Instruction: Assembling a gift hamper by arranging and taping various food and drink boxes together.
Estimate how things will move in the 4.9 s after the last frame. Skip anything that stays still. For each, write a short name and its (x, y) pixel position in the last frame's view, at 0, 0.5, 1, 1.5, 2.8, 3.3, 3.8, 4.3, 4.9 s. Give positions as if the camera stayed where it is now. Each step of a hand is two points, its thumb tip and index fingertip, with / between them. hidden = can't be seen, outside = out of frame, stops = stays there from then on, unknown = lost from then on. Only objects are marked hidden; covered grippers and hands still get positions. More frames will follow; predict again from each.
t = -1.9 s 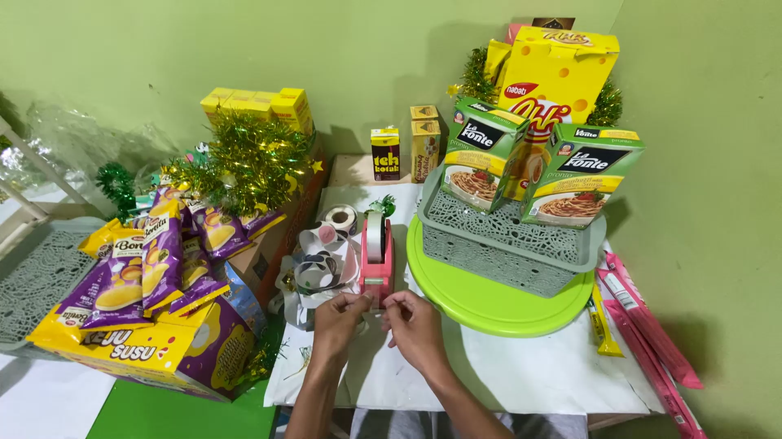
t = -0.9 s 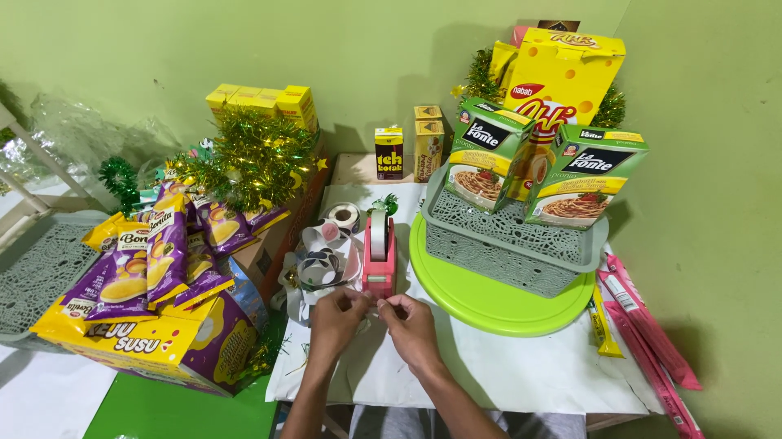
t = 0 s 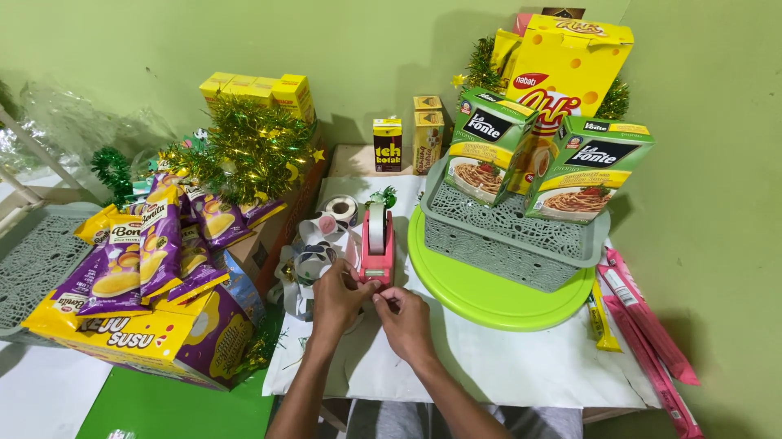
piece of clear tape: (375, 293) (372, 297) (392, 296) (507, 234) (498, 194) stops
left hand: (376, 284)/(356, 285) (371, 289)/(358, 292) (392, 291)/(383, 278) (501, 227)/(493, 214) (476, 184)/(481, 178) (475, 185)/(444, 133) stops
right hand: (376, 297)/(374, 304) (370, 301)/(369, 306) (397, 298)/(396, 297) (514, 242)/(514, 238) (514, 206)/(514, 202) (515, 205)/(513, 199) (511, 202)/(507, 197) (505, 206)/(504, 197) (512, 214)/(508, 203)

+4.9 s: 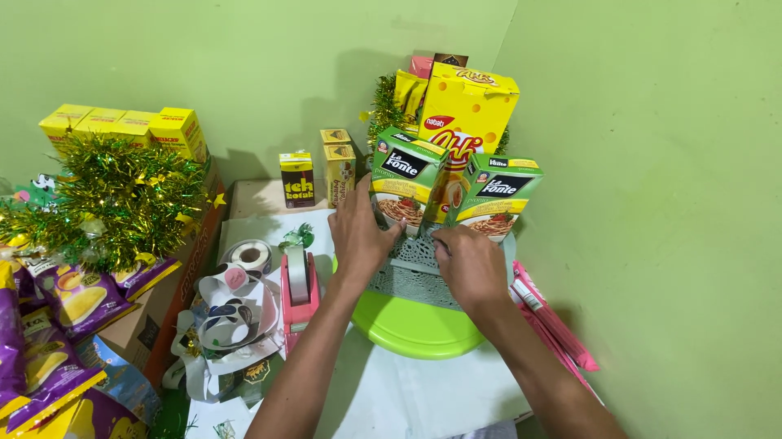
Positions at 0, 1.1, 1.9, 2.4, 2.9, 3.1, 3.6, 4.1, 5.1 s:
left hand: (402, 227)/(369, 175) (399, 228)/(369, 176) (399, 228)/(368, 176) (398, 228)/(367, 175) (399, 228)/(368, 176) (401, 227)/(367, 176) (388, 233)/(363, 195) (425, 267)/(419, 251) (428, 263)/(420, 253)

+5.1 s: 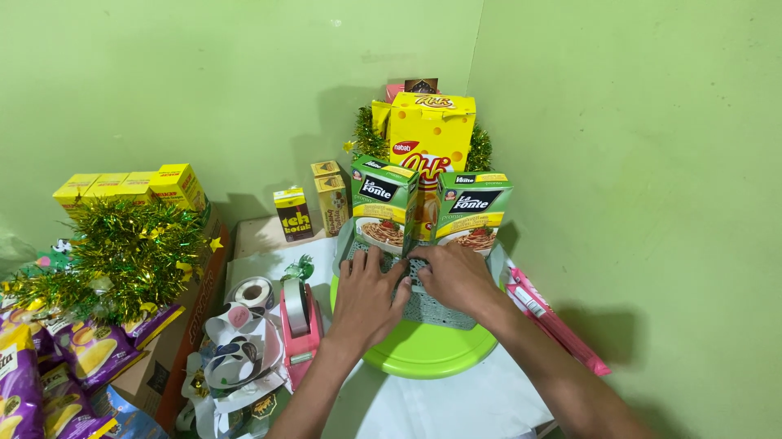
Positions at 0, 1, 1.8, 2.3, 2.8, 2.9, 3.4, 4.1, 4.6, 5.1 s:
left hand: (407, 280)/(402, 271) (407, 281)/(404, 271) (407, 281)/(403, 272) (412, 289)/(404, 270) (429, 305)/(410, 279) (423, 308)/(412, 282) (393, 321)/(393, 305) (398, 334)/(393, 324) (295, 333)/(297, 343) (294, 333)/(299, 335)
right hand: (426, 269)/(411, 253) (425, 266)/(411, 243) (423, 271)/(410, 248) (421, 273)/(408, 264) (438, 274)/(420, 264) (439, 274)/(420, 262) (443, 269)/(433, 257) (451, 293)/(446, 282) (327, 399)/(325, 355) (314, 370)/(312, 345)

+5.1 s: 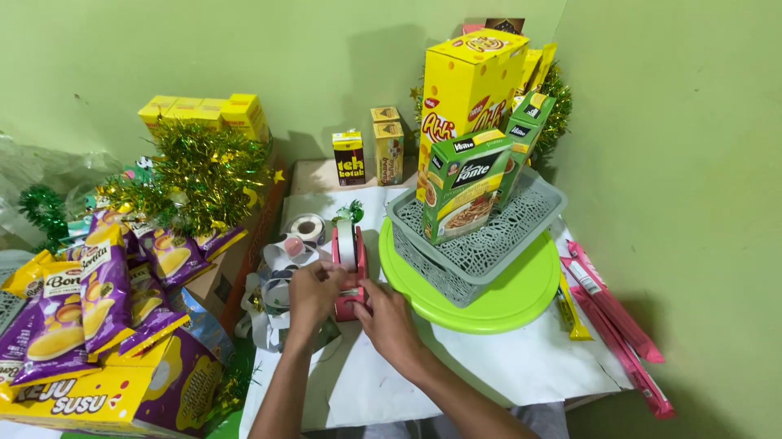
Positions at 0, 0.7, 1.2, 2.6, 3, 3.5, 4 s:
piece of clear tape: (348, 277) (346, 287) (345, 305) (351, 311) stops
left hand: (342, 270)/(346, 272) (345, 284)/(350, 287) (347, 305)/(349, 305) (349, 299)/(338, 315) (346, 303)/(340, 315) (349, 309)/(340, 313) (346, 302)/(338, 322)
right hand: (357, 306)/(357, 283) (359, 309)/(358, 281) (362, 313)/(360, 279) (351, 319)/(348, 331) stops

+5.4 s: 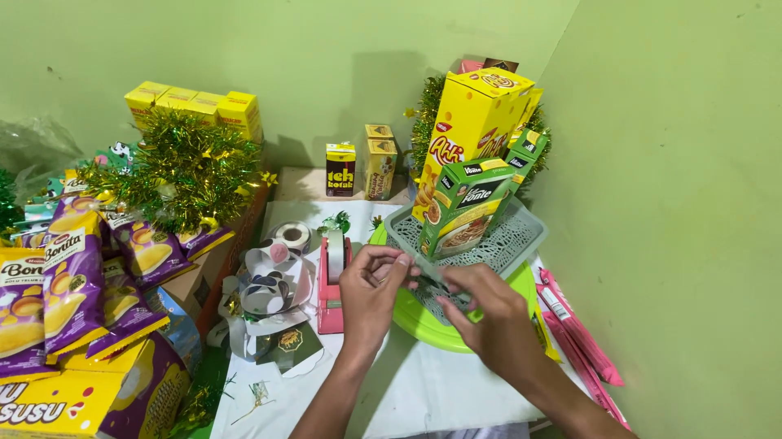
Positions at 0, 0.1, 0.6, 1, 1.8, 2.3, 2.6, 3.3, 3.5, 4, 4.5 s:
piece of clear tape: (418, 266) (418, 265) (412, 252) (402, 242) (406, 244) (407, 244) (406, 242) (410, 242) (410, 243) (407, 239) (411, 244)
left hand: (408, 259)/(403, 256) (404, 261)/(402, 258) (393, 258)/(397, 249) (382, 266)/(395, 245) (394, 272)/(409, 250) (397, 269)/(412, 250) (394, 264)/(405, 246) (403, 256)/(409, 257) (401, 257)/(408, 257) (391, 257)/(402, 239) (400, 256)/(410, 255)
right hand: (439, 305)/(439, 275) (436, 293)/(429, 269) (437, 251)/(425, 254) (423, 244)/(416, 243) (413, 243)/(423, 250) (411, 243)/(424, 252) (409, 242)/(413, 248) (416, 232)/(422, 242) (418, 233)/(426, 242) (413, 236)/(416, 242) (415, 235)/(426, 245)

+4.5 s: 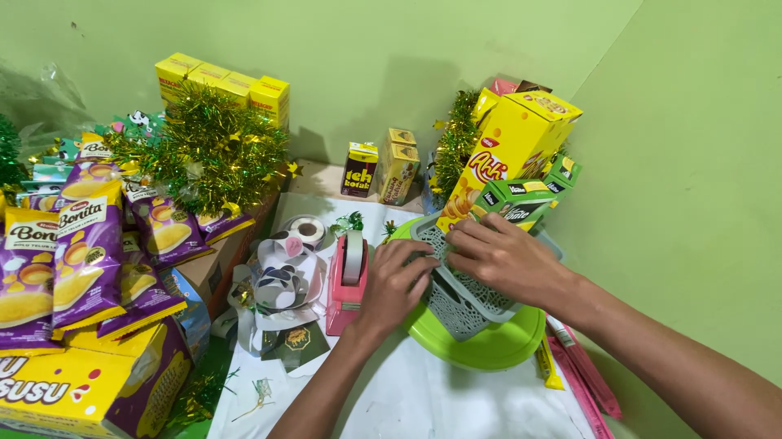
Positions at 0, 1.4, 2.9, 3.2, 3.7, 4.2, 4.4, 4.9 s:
grey basket hamper with food boxes: (492, 223) (491, 222) (498, 222) (498, 223) (500, 224) (500, 228) (504, 228) (515, 231)
left hand: (427, 267)/(438, 267) (422, 268)/(434, 265) (420, 270)/(439, 259) (418, 267)/(441, 260) (422, 274)/(449, 262) (441, 272)/(452, 267) (447, 265)/(453, 267) (451, 263)/(456, 266)
right hand: (452, 247)/(462, 260) (458, 260)/(459, 259) (465, 264)/(457, 263) (472, 265)/(453, 263) (477, 267)/(466, 253) (481, 315)/(474, 300) (473, 321)/(475, 301) (478, 317)/(477, 300)

